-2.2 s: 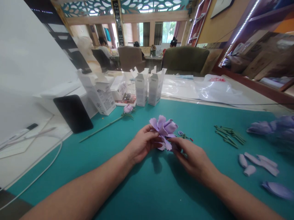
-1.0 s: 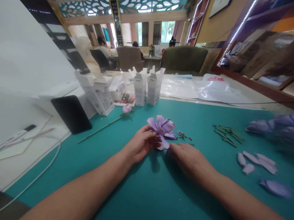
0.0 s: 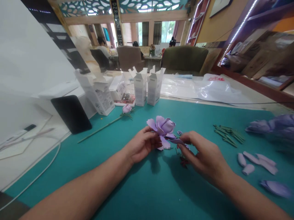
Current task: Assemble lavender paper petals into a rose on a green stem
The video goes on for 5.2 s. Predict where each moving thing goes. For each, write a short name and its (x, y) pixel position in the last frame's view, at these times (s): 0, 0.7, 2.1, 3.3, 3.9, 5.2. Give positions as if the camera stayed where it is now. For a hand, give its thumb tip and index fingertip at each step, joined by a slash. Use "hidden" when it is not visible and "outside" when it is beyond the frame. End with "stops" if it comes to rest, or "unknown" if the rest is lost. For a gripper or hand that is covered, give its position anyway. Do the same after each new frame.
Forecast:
lavender rose head: (162, 128) (165, 131) (167, 133) stops
left hand: (161, 134)/(159, 130) (165, 138)/(162, 132) (168, 141)/(164, 134) (167, 138)/(164, 133) (170, 143)/(159, 134) (174, 142)/(161, 137)

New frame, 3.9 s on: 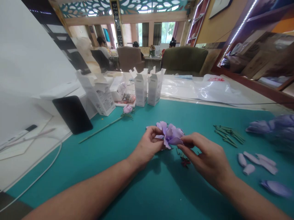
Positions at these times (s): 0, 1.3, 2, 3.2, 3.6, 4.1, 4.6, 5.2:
lavender rose head: (170, 133) (170, 134) (158, 122) (160, 124) (162, 126) (164, 129) (166, 130) (166, 131)
lavender petal: (176, 141) (176, 142) (159, 145) (168, 144) (182, 134) (175, 144) (174, 146) (172, 146)
left hand: (171, 143)/(160, 134) (175, 142)/(162, 137) (158, 130)/(153, 126) (155, 131)/(154, 128) (157, 134)/(155, 131) (162, 137)/(159, 134) (164, 139)/(163, 133) (165, 139)/(163, 133)
right hand: (181, 143)/(179, 145) (181, 145)/(180, 148) (181, 141)/(176, 143) (175, 146)/(174, 151) (186, 138)/(185, 140) (181, 146)/(181, 150) (179, 148)/(183, 155) (178, 149)/(182, 159)

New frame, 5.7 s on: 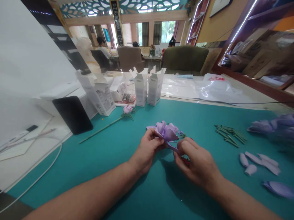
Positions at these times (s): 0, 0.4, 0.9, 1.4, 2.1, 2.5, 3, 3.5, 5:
lavender rose head: (168, 132) (168, 132) (168, 131) (168, 132) (168, 132) (168, 132) (168, 132) (150, 117) (147, 115)
lavender petal: (172, 147) (172, 147) (172, 147) (172, 147) (171, 147) (171, 147) (171, 147) (158, 125) hidden
left hand: (166, 140)/(162, 134) (166, 139)/(161, 133) (166, 139)/(161, 134) (166, 139)/(161, 133) (166, 139)/(162, 133) (166, 138)/(162, 133) (167, 139)/(162, 134) (151, 125)/(148, 121) (145, 122)/(142, 119)
right hand: (178, 150)/(183, 161) (179, 150)/(182, 160) (179, 149)/(184, 160) (178, 150)/(184, 160) (179, 150)/(183, 160) (179, 151)/(183, 160) (177, 150)/(181, 160) (180, 143)/(179, 148) (170, 152)/(165, 152)

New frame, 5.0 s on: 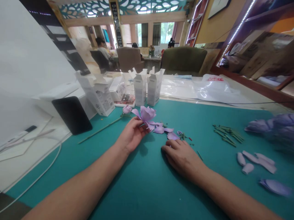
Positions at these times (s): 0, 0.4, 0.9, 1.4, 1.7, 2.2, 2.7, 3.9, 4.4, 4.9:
lavender rose head: (146, 115) (143, 113) (145, 114) (155, 121) (156, 124) (160, 128) (163, 131) (165, 133) stops
lavender petal: (172, 136) (172, 136) (176, 139) (179, 142) (176, 138) (183, 142) (180, 140) (173, 144) stops
left hand: (144, 122)/(141, 119) (141, 120)/(139, 116) (143, 122)/(139, 120) (151, 128)/(149, 124) (152, 130)/(150, 127) (155, 135)/(155, 128) (159, 137)/(158, 129) (160, 138)/(159, 133) (162, 138)/(160, 130) (163, 138)/(161, 130)
right hand: (169, 151)/(164, 152) (180, 138)/(177, 138) (178, 137)/(176, 138) (182, 139)/(175, 141) (176, 148)/(178, 144) (186, 148)/(185, 148) (185, 143)/(179, 145) (178, 147)/(181, 156) stops

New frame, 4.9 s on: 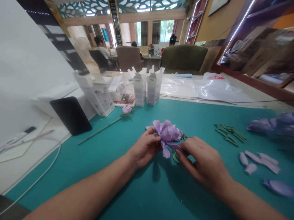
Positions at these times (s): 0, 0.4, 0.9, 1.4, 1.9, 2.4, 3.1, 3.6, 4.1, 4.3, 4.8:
lavender rose head: (168, 133) (168, 134) (166, 134) (168, 135) (169, 139) (169, 141) (165, 130) (168, 133) (168, 134) stops
lavender petal: (174, 146) (173, 146) (172, 145) (177, 146) (179, 152) (177, 154) (174, 139) hidden hidden hidden hidden
left hand: (164, 139)/(161, 131) (164, 139)/(160, 135) (163, 140)/(164, 132) (164, 142)/(163, 133) (167, 141)/(166, 135) (167, 140)/(167, 135) (164, 134)/(161, 129) (168, 137)/(162, 131) (166, 139)/(159, 132) stops
right hand: (180, 149)/(183, 159) (179, 148)/(182, 158) (177, 150)/(177, 154) (189, 141)/(183, 141) (187, 134)/(184, 137) (188, 136)/(184, 139) (182, 149)/(179, 152) (178, 154)/(173, 162) (179, 154)/(173, 161) (178, 156)/(175, 165) (180, 151)/(178, 154)

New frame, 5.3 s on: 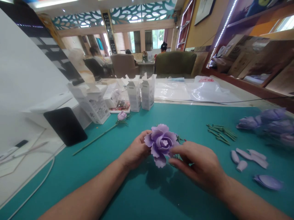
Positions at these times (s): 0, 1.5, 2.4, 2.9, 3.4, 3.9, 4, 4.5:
lavender rose head: (162, 143) (165, 151) (168, 158) (168, 158) (163, 143) (163, 142) (163, 142) (159, 144)
left hand: (161, 145)/(155, 137) (164, 147)/(158, 144) (165, 154)/(160, 148) (165, 154)/(159, 148) (159, 145)/(157, 139) (161, 145)/(160, 137) (162, 146)/(160, 136) (155, 140)/(154, 138)
right hand: (174, 156)/(171, 156) (177, 141)/(183, 151) (176, 137)/(176, 146) (175, 139)/(176, 147) (180, 145)/(174, 147) (171, 159)/(157, 155) (171, 160)/(157, 156) (188, 131)/(181, 133)

